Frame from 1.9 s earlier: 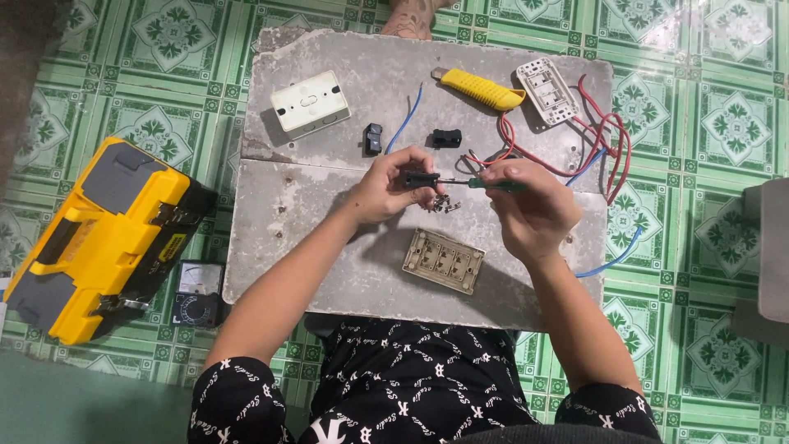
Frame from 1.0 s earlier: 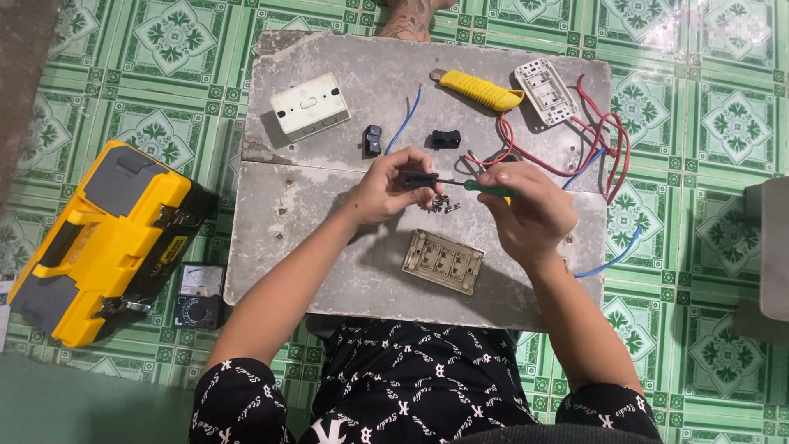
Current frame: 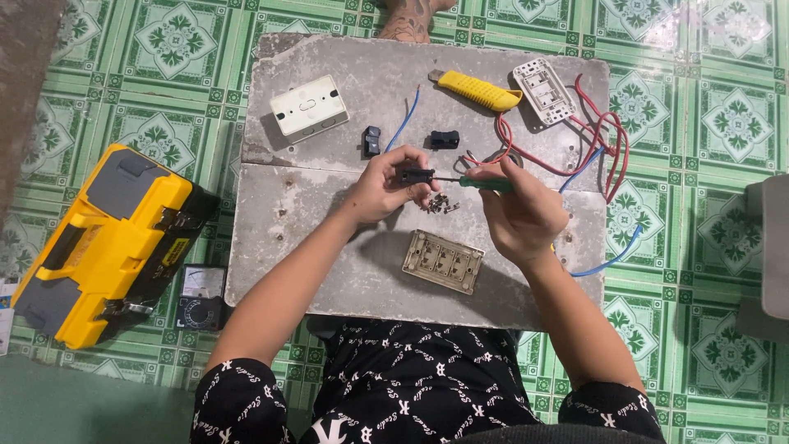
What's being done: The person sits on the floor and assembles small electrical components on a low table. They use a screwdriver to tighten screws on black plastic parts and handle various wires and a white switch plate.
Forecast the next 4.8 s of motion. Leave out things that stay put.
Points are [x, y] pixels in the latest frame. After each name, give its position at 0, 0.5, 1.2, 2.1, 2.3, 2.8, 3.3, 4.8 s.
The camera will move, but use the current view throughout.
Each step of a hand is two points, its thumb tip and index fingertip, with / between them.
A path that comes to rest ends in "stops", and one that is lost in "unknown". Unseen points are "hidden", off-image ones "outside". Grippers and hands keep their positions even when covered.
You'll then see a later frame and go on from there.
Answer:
left hand: [435, 189]/[430, 173] [434, 189]/[429, 173] [438, 197]/[428, 173] [440, 194]/[423, 174] [440, 194]/[423, 173] [439, 195]/[427, 175] [436, 191]/[427, 171] [394, 165]/[409, 152]
right hand: [478, 188]/[502, 157] [472, 191]/[481, 178] [483, 182]/[494, 172] [478, 184]/[498, 172] [478, 184]/[495, 172] [480, 183]/[497, 150] [480, 180]/[490, 154] [484, 181]/[479, 181]

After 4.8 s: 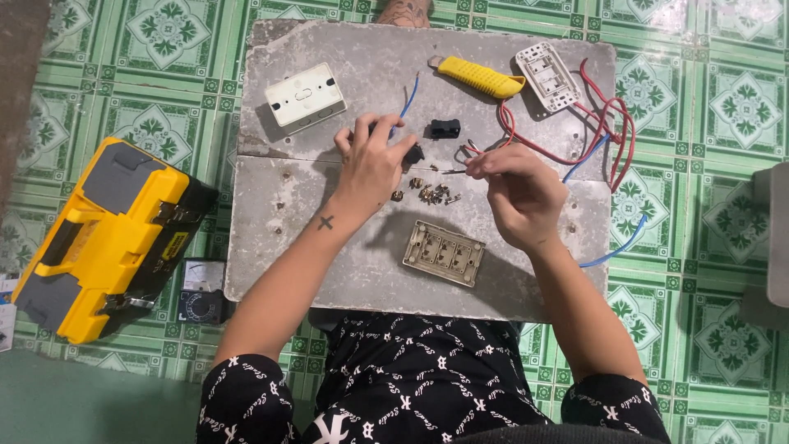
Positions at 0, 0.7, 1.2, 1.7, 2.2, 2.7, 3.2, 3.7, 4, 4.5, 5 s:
green-handled screwdriver: [478, 171] [483, 171] [477, 184] [485, 174] [474, 188] [468, 186] stops
black plastic switch module: [412, 153] [424, 167] [420, 166] [416, 157] [426, 172] [427, 171] [429, 172] [429, 168] [430, 162] stops
left hand: [394, 156]/[410, 143] [440, 178]/[431, 158] [435, 177]/[430, 158] [432, 168]/[429, 155] [443, 187]/[437, 165] [443, 186]/[436, 166] [443, 187]/[439, 167] [444, 185]/[441, 164] [442, 176]/[443, 161] [441, 172]/[439, 173] [434, 170]/[433, 166]
right hand: [487, 172]/[482, 171] [486, 171]/[495, 164] [457, 170]/[451, 165] [476, 176]/[469, 158] [446, 174]/[446, 171] [447, 174]/[447, 172] [446, 179]/[449, 173] [449, 176]/[450, 169] [454, 175]/[449, 167] [453, 178]/[451, 169] [458, 192]/[460, 178]

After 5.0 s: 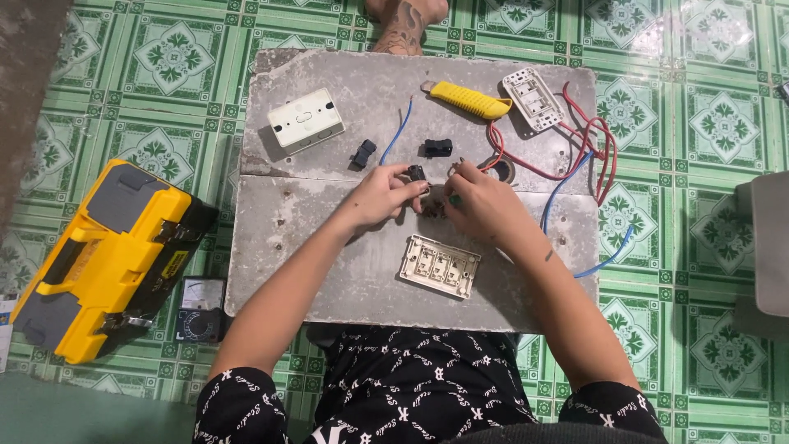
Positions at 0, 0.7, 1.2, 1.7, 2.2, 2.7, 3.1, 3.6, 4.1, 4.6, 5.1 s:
green-handled screwdriver: [455, 197] [465, 187] [459, 187] hidden hidden hidden [477, 169] [462, 183] [468, 183] [469, 185] [468, 192]
black plastic switch module: [417, 175] [385, 156] [394, 160] [395, 162] [402, 155] stops
black plastic switch module: [362, 154] [362, 154] [362, 154] [362, 154] [362, 154] [362, 154] [368, 147] [408, 171] [415, 172] [416, 173] [421, 187]
left hand: [425, 185]/[425, 182] [391, 160]/[397, 152] [392, 170]/[410, 154] [393, 173]/[405, 154] [396, 158]/[402, 137] [353, 127]/[355, 123] [373, 153]/[370, 140] [415, 180]/[418, 164] [422, 193]/[425, 168] [421, 185]/[423, 173] [428, 204]/[426, 181]
right hand: [449, 206]/[451, 193] [462, 189]/[454, 173] [453, 191]/[447, 171] [458, 161]/[448, 138] [464, 163]/[461, 131] [482, 151]/[479, 141] [489, 167]/[469, 141] [457, 185]/[462, 179] [478, 189]/[488, 181] [481, 188]/[489, 181] [477, 199]/[479, 186]

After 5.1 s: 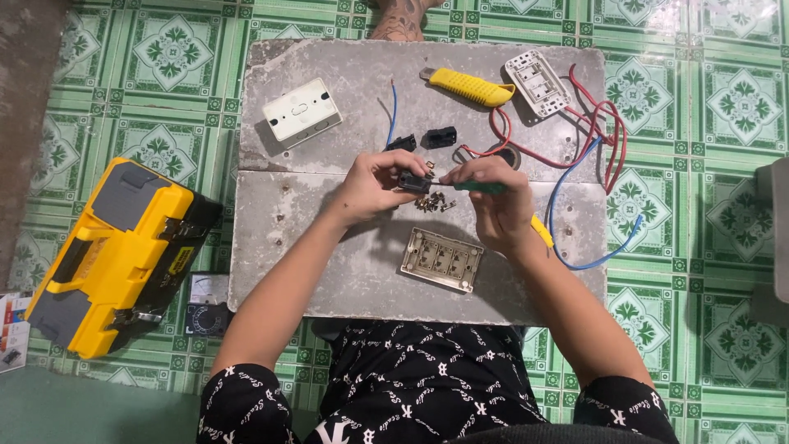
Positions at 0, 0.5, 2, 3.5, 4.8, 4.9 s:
left hand: [427, 197]/[424, 174] [424, 195]/[420, 171] [423, 198]/[416, 180] [418, 187]/[415, 171] [415, 181]/[411, 165] [415, 181]/[412, 165]
right hand: [475, 192]/[477, 178] [471, 194]/[471, 179] [464, 191]/[479, 164] [457, 191]/[472, 178] [463, 187]/[479, 155] [466, 183]/[479, 158]

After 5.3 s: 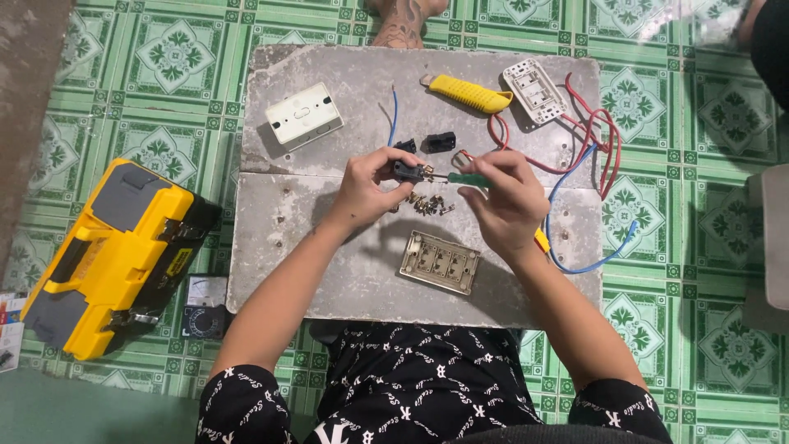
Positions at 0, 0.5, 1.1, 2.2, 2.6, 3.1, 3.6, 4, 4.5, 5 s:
black plastic switch module: [408, 173] [408, 171] [408, 170] [409, 169] [409, 170] [407, 168] [398, 165] [401, 173] [399, 172] [392, 166]
left hand: [416, 183]/[415, 166] [416, 184]/[416, 166] [418, 183]/[417, 166] [418, 182]/[417, 165] [418, 182]/[415, 165] [416, 181]/[415, 164] [393, 170]/[410, 157] [396, 172]/[416, 167] [395, 174]/[414, 162] [401, 172]/[406, 156]
right hand: [460, 188]/[478, 160] [464, 184]/[482, 152] [467, 174]/[483, 146] [461, 175]/[477, 149] [462, 180]/[482, 146] [463, 177]/[467, 158] [467, 175]/[469, 163] [464, 177]/[463, 166] [465, 179]/[468, 162] [457, 182]/[459, 165]

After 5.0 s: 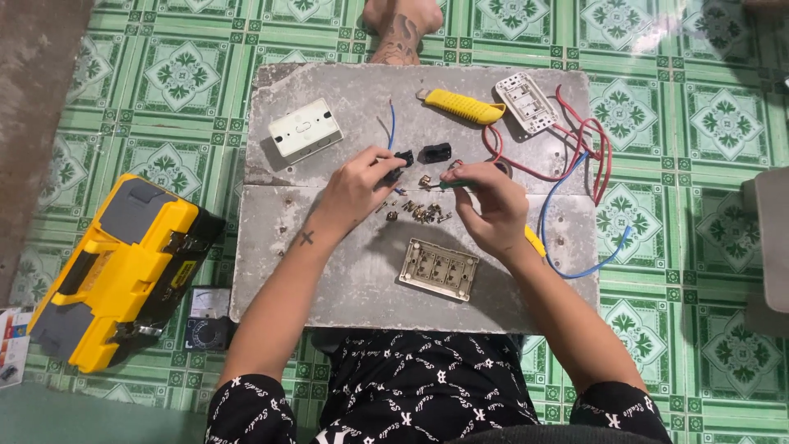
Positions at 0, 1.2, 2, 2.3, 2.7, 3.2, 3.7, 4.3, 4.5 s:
green-handled screwdriver: [454, 184] [456, 169] [452, 169] [451, 173] [458, 181] [470, 186] [479, 181] [466, 189] [466, 188]
black plastic switch module: [390, 176] [386, 167] [383, 153] [384, 158] [401, 151] [417, 160] [428, 163] [430, 174] [430, 172]
small brass terminal: [424, 181] [424, 181] [424, 181] [430, 176] [438, 168] [446, 167] [455, 162] [466, 156] [466, 154]
left hand: [398, 182]/[402, 166] [399, 169]/[400, 155] [390, 166]/[385, 135] [397, 176]/[393, 149] [410, 161]/[417, 141] [423, 167]/[427, 141] [425, 161]/[429, 150] [420, 156]/[441, 162] [416, 154]/[440, 159]
right hand: [451, 190]/[452, 174] [456, 177]/[449, 170] [443, 183]/[433, 173] [437, 182]/[430, 175] [438, 180]/[437, 162] [447, 173]/[444, 158] [452, 170]/[451, 162] [477, 151]/[462, 148] [476, 153]/[464, 142]

